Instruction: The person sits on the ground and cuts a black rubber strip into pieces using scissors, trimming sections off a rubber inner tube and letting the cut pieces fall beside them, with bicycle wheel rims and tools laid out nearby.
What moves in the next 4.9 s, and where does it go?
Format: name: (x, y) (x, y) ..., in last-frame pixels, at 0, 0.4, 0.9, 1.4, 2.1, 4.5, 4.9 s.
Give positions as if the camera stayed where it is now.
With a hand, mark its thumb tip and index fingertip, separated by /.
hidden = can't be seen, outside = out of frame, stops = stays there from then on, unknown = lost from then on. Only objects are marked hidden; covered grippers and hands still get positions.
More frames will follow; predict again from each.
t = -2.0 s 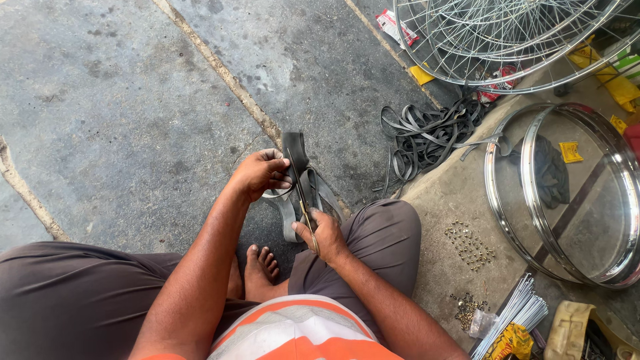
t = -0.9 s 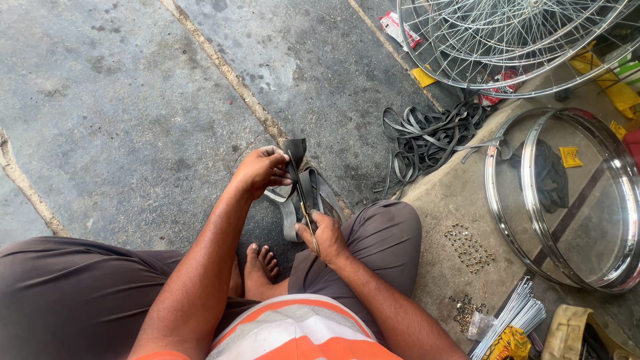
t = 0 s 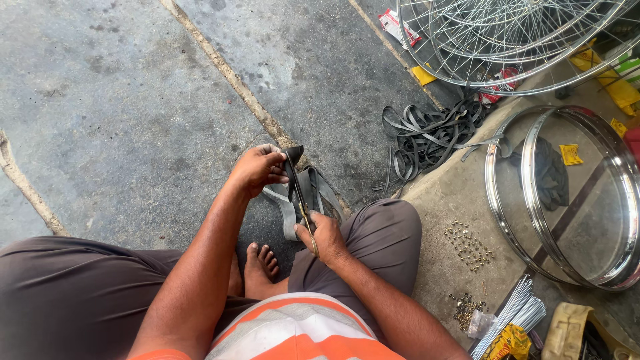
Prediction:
brass-handled scissors: (301, 205) (302, 202) (302, 203) (349, 192) (410, 311) (409, 316) hidden
wide black rubber inner tube strip: (294, 167) (299, 169) (294, 180) (292, 191) (297, 199) (306, 186) (307, 185)
narrow black rubber strip: (326, 190) (326, 189) (326, 188) (320, 187) (327, 197) (421, 133) (421, 133)
left hand: (285, 154)/(284, 156) (292, 159)/(290, 161) (289, 158)/(288, 159) (274, 147)/(275, 150) (280, 147)/(278, 149) (320, 218)/(317, 210) (330, 211)/(328, 205)
right hand: (297, 227)/(307, 229) (295, 225)/(305, 228) (298, 225)/(309, 229) (333, 208)/(341, 213) (407, 331)/(418, 319) (478, 108)/(490, 101) (357, 180)/(365, 174)

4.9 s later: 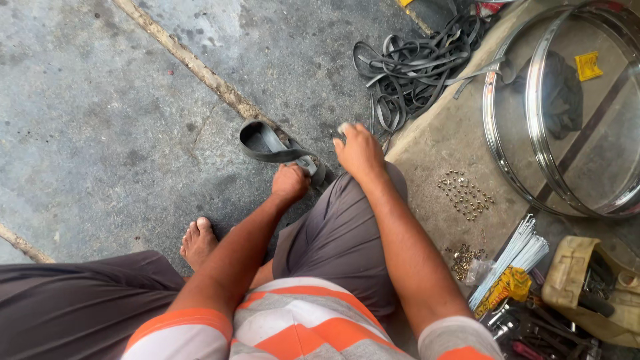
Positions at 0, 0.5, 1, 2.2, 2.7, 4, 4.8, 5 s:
wide black rubber inner tube strip: (282, 153) (286, 160) (284, 160) (255, 161) (249, 171) (271, 165) (263, 158) (263, 157)
left hand: (312, 176)/(309, 170) (282, 146)/(289, 145) (264, 159)/(263, 148) (241, 155)/(257, 143) (201, 132)/(254, 141) (252, 167)/(250, 153) (237, 157)/(224, 142) (239, 157)/(228, 141)
right hand: (333, 140)/(342, 131) (307, 159)/(302, 142) (302, 135)/(291, 132) (273, 185)/(270, 166) (255, 208)/(273, 201) (296, 170)/(301, 160) (389, 294)/(406, 278) (393, 290)/(406, 276)

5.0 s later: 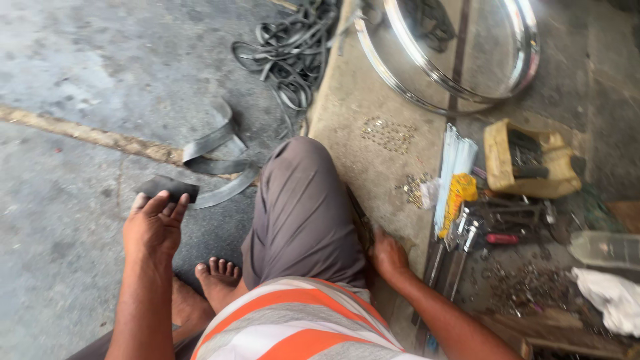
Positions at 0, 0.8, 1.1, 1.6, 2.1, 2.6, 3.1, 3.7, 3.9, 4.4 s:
brass-handled scissors: (360, 220) (279, 166) (210, 220) (209, 218) (212, 217) (213, 215) (215, 215) stops
wide black rubber inner tube strip: (190, 185) (149, 175) (130, 182) (166, 178) (167, 179) (166, 178) (167, 178) (168, 177) (167, 178) (174, 176)
left hand: (164, 195)/(148, 186) (110, 180)/(106, 166) (105, 182)/(89, 164) (153, 185)/(150, 164) (157, 186)/(158, 168) (157, 185)/(157, 166) (158, 185)/(156, 165) (159, 185)/(157, 166) (159, 185)/(155, 164) (172, 191)/(163, 163)
right hand: (373, 246)/(378, 228) (274, 205)/(286, 181) (218, 257)/(223, 242) (214, 255)/(225, 236) (215, 253)/(228, 236) (216, 251)/(230, 236) (217, 251)/(231, 234) (222, 248)/(236, 235) stops

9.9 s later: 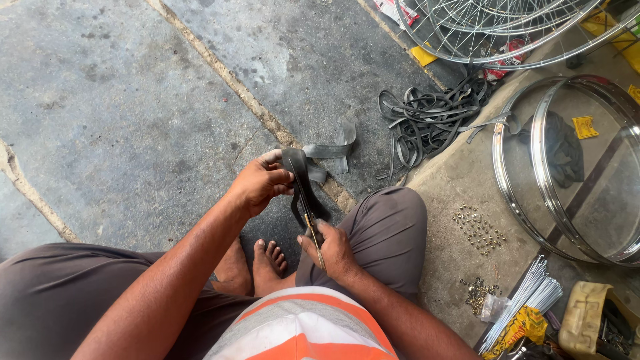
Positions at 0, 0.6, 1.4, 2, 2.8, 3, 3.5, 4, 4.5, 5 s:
wide black rubber inner tube strip: (298, 166) (297, 162) (296, 159) (294, 159) (293, 157) (289, 156) (292, 156) (295, 158) (299, 163) (290, 154)

